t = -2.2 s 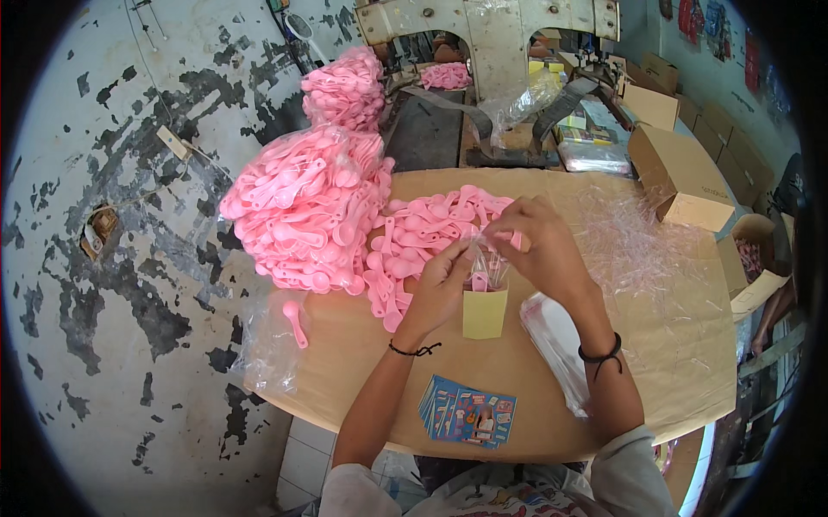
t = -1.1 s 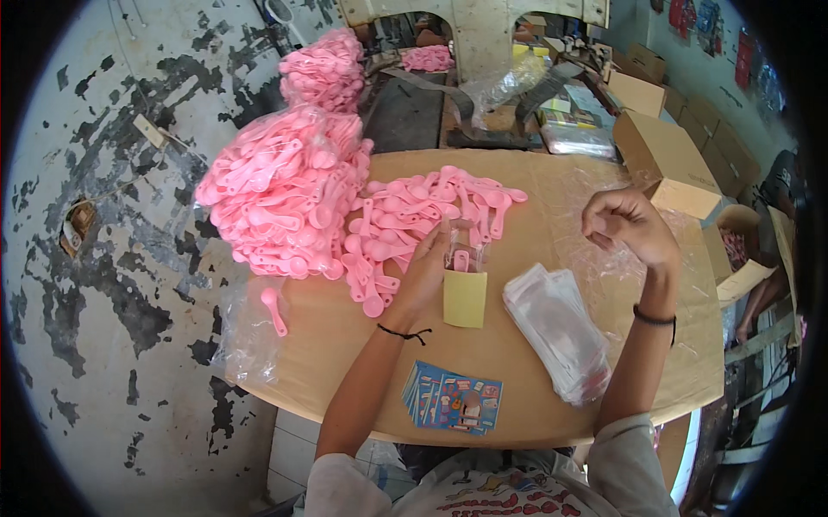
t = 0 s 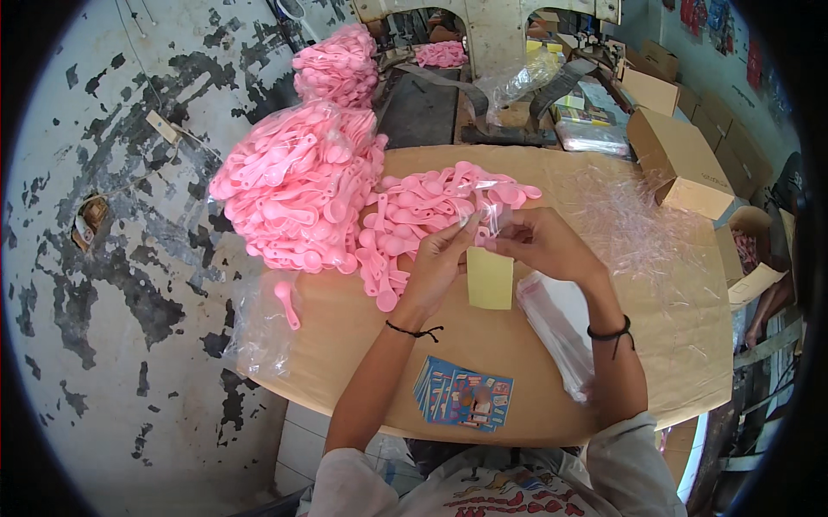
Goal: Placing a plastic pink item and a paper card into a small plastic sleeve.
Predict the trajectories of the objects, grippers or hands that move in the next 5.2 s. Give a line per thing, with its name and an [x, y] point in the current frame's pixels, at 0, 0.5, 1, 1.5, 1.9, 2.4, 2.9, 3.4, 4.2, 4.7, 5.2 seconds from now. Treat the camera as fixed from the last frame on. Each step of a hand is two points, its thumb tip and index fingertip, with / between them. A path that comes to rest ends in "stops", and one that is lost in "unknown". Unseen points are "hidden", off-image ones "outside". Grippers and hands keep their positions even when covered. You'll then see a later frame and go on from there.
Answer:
clear sleeve packed with card and pink scoop: [490, 265] [485, 265] [475, 268] [469, 272] [477, 282] [548, 239] hidden hidden hidden hidden hidden
clear plastic sleeve: hidden hidden hidden hidden hidden hidden [571, 335] [579, 336] [593, 255] [448, 224] [423, 227]
blue printed card with yellow back: [480, 401] [480, 401] [480, 401] [480, 401] [480, 401] [480, 401] [480, 401] [480, 401] [480, 401] [476, 402] [523, 236]
left hand: [467, 224]/[484, 220] [457, 217]/[475, 212] [444, 229]/[456, 226] [447, 231]/[457, 230] [450, 239]/[455, 244] [463, 227]/[461, 195] [524, 297]/[533, 280] [544, 356]/[557, 335] [554, 358]/[562, 334] [457, 211]/[467, 198] [454, 210]/[463, 202]
right hand: [495, 248]/[490, 233] [496, 221]/[486, 211] [522, 234]/[509, 232] [507, 240]/[492, 233] [516, 244]/[504, 247] [584, 225]/[579, 211] [694, 456]/[698, 454] [597, 321]/[602, 307] [624, 233]/[612, 227] [490, 373]/[497, 350] [532, 239]/[529, 237]

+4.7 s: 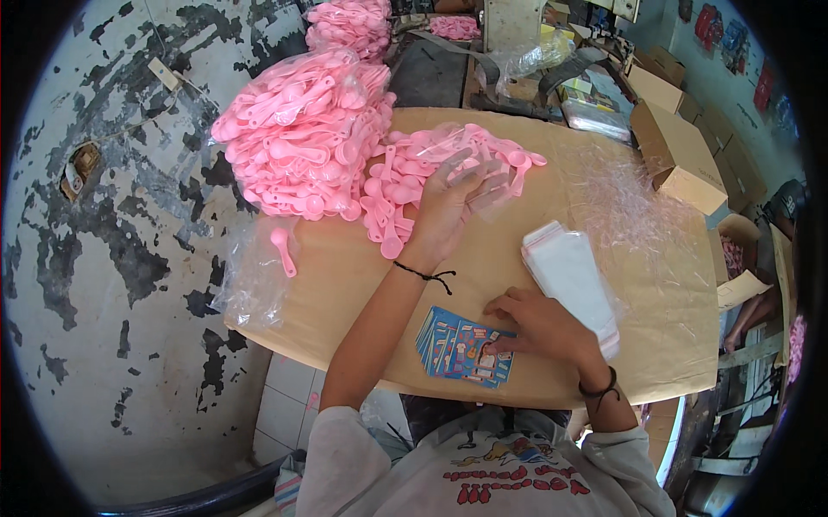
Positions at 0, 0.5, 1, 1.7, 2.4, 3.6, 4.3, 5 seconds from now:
clear plastic sleeve: [468, 168] [445, 168] [435, 160] [461, 169] [396, 151] [530, 147] [507, 224] [482, 218]
blue printed card with yellow back: [481, 355] [538, 189] [508, 183] [467, 172] [390, 152] [508, 152] [504, 240] [472, 233]
pink plastic scoop: hidden hidden hidden hidden hidden [542, 150] [504, 217] [475, 218]
left hand: [476, 159]/[483, 151] [474, 157]/[480, 154] [472, 157]/[477, 150] [450, 147]/[464, 130] [413, 143]/[408, 116] [464, 166]/[465, 145] [511, 213]/[519, 203] [479, 190]/[485, 187]
right hand: [496, 327]/[502, 304] [544, 196]/[540, 194] [518, 193]/[508, 182] [489, 180]/[483, 180] [452, 210]/[458, 185] [573, 148]/[571, 146] [520, 179]/[513, 170] [500, 188]/[495, 176]

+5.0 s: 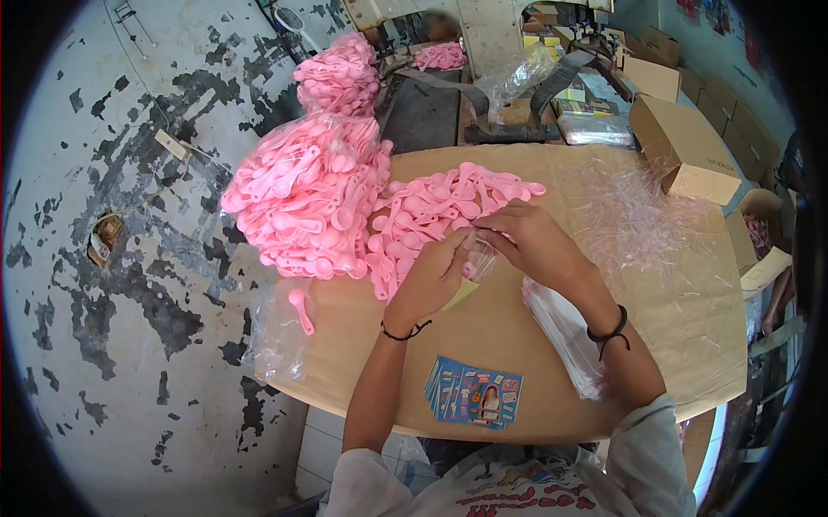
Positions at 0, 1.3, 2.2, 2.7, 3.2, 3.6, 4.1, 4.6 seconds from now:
clear plastic sleeve: [471, 271] [488, 273] [481, 246] [480, 246] [492, 257] [490, 274] [494, 275] [521, 244]
blue printed card with yellow back: [461, 290] [488, 283] [484, 264] [479, 264] [493, 272] [490, 280] [495, 281] [520, 245]
pink plastic scoop: [468, 269] [486, 251] [483, 228] [482, 226] [488, 232] [489, 241] [490, 240] hidden
left hand: [469, 241]/[477, 234] [478, 234]/[489, 233] [466, 224]/[478, 215] [462, 220]/[475, 212] [470, 228]/[479, 219] [463, 241]/[478, 230] [460, 245]/[467, 245] [474, 236]/[469, 216]
right hand: [488, 237]/[483, 225] [633, 168]/[630, 145] [494, 239]/[490, 225] [493, 228]/[483, 218] [503, 227]/[490, 217] [525, 243]/[506, 241] [526, 238]/[513, 242] [530, 228]/[532, 217]

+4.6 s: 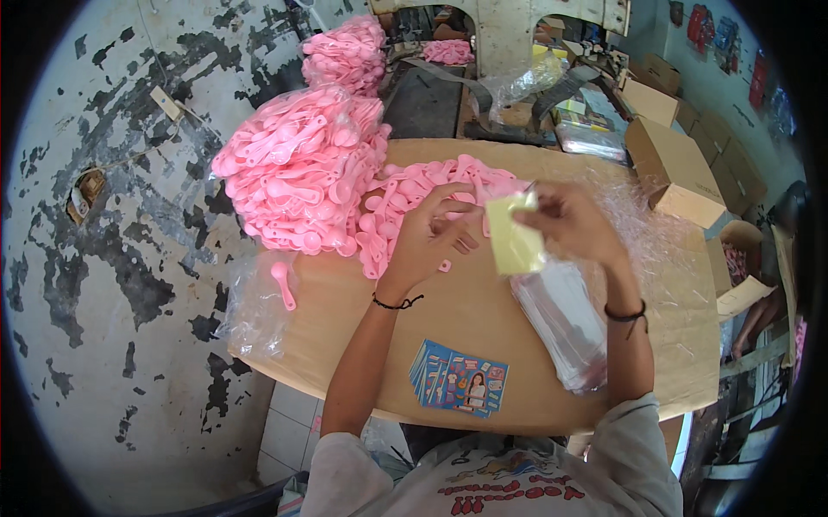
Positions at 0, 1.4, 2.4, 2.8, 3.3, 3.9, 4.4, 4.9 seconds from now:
clear plastic sleeve: hidden [562, 308] [596, 269] [575, 299] [615, 272] [465, 222] [449, 216] [430, 209]
blue printed card with yellow back: [475, 385] [475, 385] [475, 385] [475, 385] [475, 385] [475, 385] [461, 363] [517, 223]
left hand: [472, 221]/[468, 201] [518, 281]/[510, 259] [533, 314]/[547, 309] [532, 310]/[553, 299] [526, 326]/[553, 313] [466, 205]/[485, 200] [449, 208]/[450, 195] [451, 203]/[452, 197]
right hand: [527, 218]/[528, 209] [583, 300]/[587, 296] [607, 269]/[606, 272] [590, 276]/[593, 289] [635, 247]/[627, 241] [493, 256]/[503, 249] [465, 352]/[468, 336] [527, 222]/[520, 218]

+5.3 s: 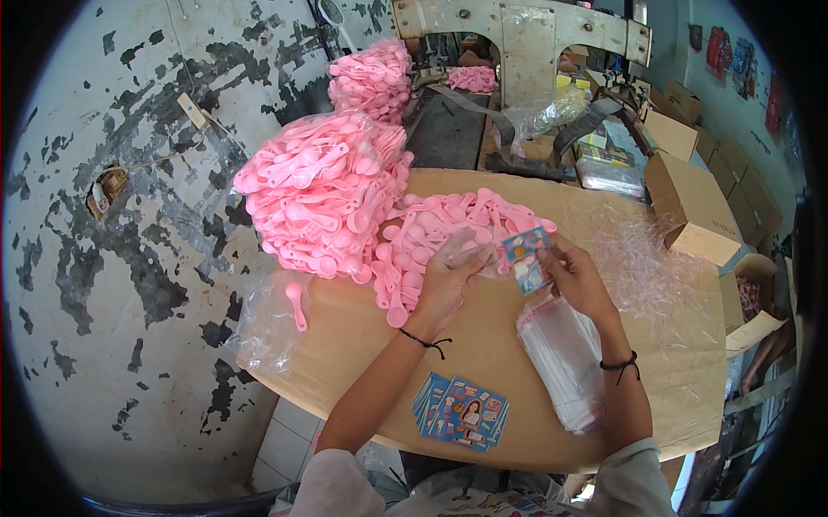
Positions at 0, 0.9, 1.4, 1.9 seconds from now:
clear plastic sleeve: [455, 248] [450, 250] [492, 260] [498, 260]
blue printed card with yellow back: [529, 258] [526, 261] [507, 266] [498, 260]
left hand: [480, 246]/[476, 234] [484, 249]/[483, 239] [507, 268]/[508, 260] [470, 241]/[495, 224]
right hand: [543, 252]/[535, 248] [537, 263]/[532, 254] [524, 270]/[519, 269] [510, 270]/[507, 273]

